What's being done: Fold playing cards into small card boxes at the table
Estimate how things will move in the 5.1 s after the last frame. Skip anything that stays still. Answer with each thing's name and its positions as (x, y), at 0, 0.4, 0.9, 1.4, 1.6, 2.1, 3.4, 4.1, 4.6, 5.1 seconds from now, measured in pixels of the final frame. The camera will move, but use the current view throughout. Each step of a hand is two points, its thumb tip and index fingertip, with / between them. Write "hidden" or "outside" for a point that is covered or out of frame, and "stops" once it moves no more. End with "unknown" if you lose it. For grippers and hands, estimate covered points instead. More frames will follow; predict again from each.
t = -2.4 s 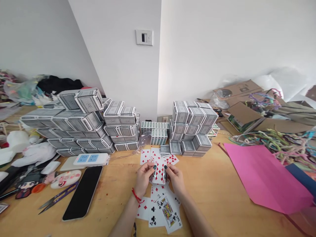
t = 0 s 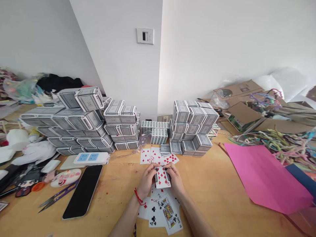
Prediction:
folded red diamond playing cards: (162, 177) (160, 177) (159, 176) (155, 185) (153, 187) (157, 177) (159, 179) (153, 178) (159, 177) (162, 181)
left hand: (158, 172)/(160, 170) (156, 171)/(159, 171) (157, 171)/(157, 174) (155, 172)/(154, 178) (155, 173)/(154, 179) (156, 168)/(160, 165) (158, 169)/(158, 172) (155, 167)/(154, 171) (159, 169)/(159, 169) (161, 172)/(159, 176)
right hand: (166, 170)/(167, 170) (165, 171)/(166, 171) (165, 171)/(166, 169) (159, 176)/(157, 177) (159, 176)/(160, 181) (163, 168)/(160, 176) (160, 169)/(160, 178) (158, 174)/(153, 177) (164, 167)/(162, 170) (163, 171)/(164, 174)

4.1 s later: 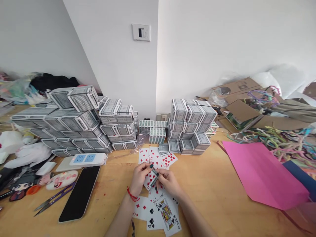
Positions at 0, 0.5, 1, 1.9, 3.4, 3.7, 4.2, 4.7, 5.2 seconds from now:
folded red diamond playing cards: (151, 178) (158, 177) (160, 181) (160, 181) (164, 184) (161, 172) stops
left hand: (153, 167)/(153, 171) (157, 169)/(157, 169) (159, 172)/(158, 176) (159, 170)/(155, 177) (160, 173)/(158, 181) (156, 167)/(157, 171) (157, 168)/(158, 174) (157, 168)/(157, 175) (156, 167)/(155, 174)
right hand: (156, 174)/(151, 177) (162, 167)/(160, 170) (161, 171)/(163, 173) (162, 169)/(164, 175) (163, 170)/(169, 179) (166, 168)/(165, 173) (166, 165)/(164, 169) (164, 165)/(165, 170) (163, 167)/(164, 173)

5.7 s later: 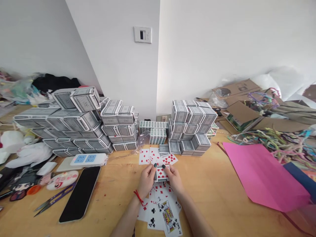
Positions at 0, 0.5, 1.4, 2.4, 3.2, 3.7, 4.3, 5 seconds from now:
folded red diamond playing cards: (161, 173) (163, 172) (162, 170) (160, 166) (160, 171) stops
left hand: (157, 167)/(156, 174) (159, 170)/(157, 178) (158, 169)/(156, 175) (158, 169)/(158, 170) (155, 168)/(157, 166) (156, 168)/(157, 169) (155, 169)/(158, 166) (152, 168)/(154, 162)
right hand: (164, 167)/(165, 173) (166, 166)/(166, 170) (165, 167)/(164, 170) (167, 166)/(164, 170) (165, 168)/(162, 171) (165, 168)/(161, 167) (165, 167)/(162, 166) (164, 168)/(160, 168)

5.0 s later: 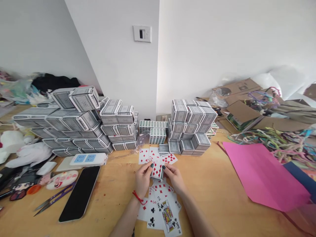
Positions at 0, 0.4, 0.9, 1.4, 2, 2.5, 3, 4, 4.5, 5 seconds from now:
left hand: (152, 168)/(154, 162) (153, 169)/(155, 163) (154, 168)/(155, 168) (155, 168)/(155, 169) (154, 169)/(155, 169) (154, 169)/(156, 170) (154, 170)/(158, 171) (153, 170)/(157, 166) (155, 167)/(156, 166) (155, 169)/(157, 168)

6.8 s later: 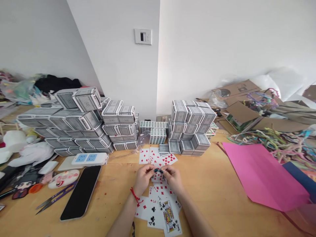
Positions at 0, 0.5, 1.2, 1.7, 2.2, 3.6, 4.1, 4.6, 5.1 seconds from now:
left hand: (156, 169)/(157, 172) (157, 170)/(158, 170) (157, 170)/(158, 169) (154, 169)/(158, 168) (158, 169)/(158, 169) (158, 170)/(157, 173) (157, 169)/(159, 170) (157, 170)/(158, 171) (154, 165)/(156, 164)
right hand: (162, 170)/(160, 172) (162, 170)/(160, 172) (162, 169)/(162, 170) (162, 169)/(160, 171) (161, 168)/(160, 170) (162, 169)/(164, 171) (163, 169)/(164, 172) (162, 169)/(162, 172) (162, 168)/(162, 166)

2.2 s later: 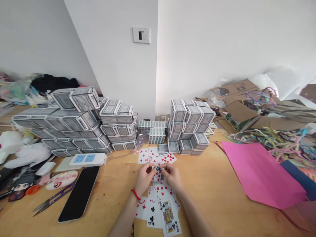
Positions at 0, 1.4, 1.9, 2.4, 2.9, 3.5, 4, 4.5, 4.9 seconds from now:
left hand: (157, 169)/(157, 168) (157, 170)/(156, 173) (156, 169)/(159, 170) (156, 170)/(158, 171) (153, 165)/(155, 164) (155, 168)/(158, 164) (154, 167)/(158, 162) (157, 168)/(159, 163) (156, 169)/(157, 164)
right hand: (160, 168)/(160, 170) (162, 169)/(163, 171) (162, 169)/(163, 172) (161, 169)/(161, 172) (161, 168)/(161, 165) (162, 169)/(157, 161) (164, 165)/(162, 165) (163, 165)/(156, 169) (164, 163)/(156, 170)

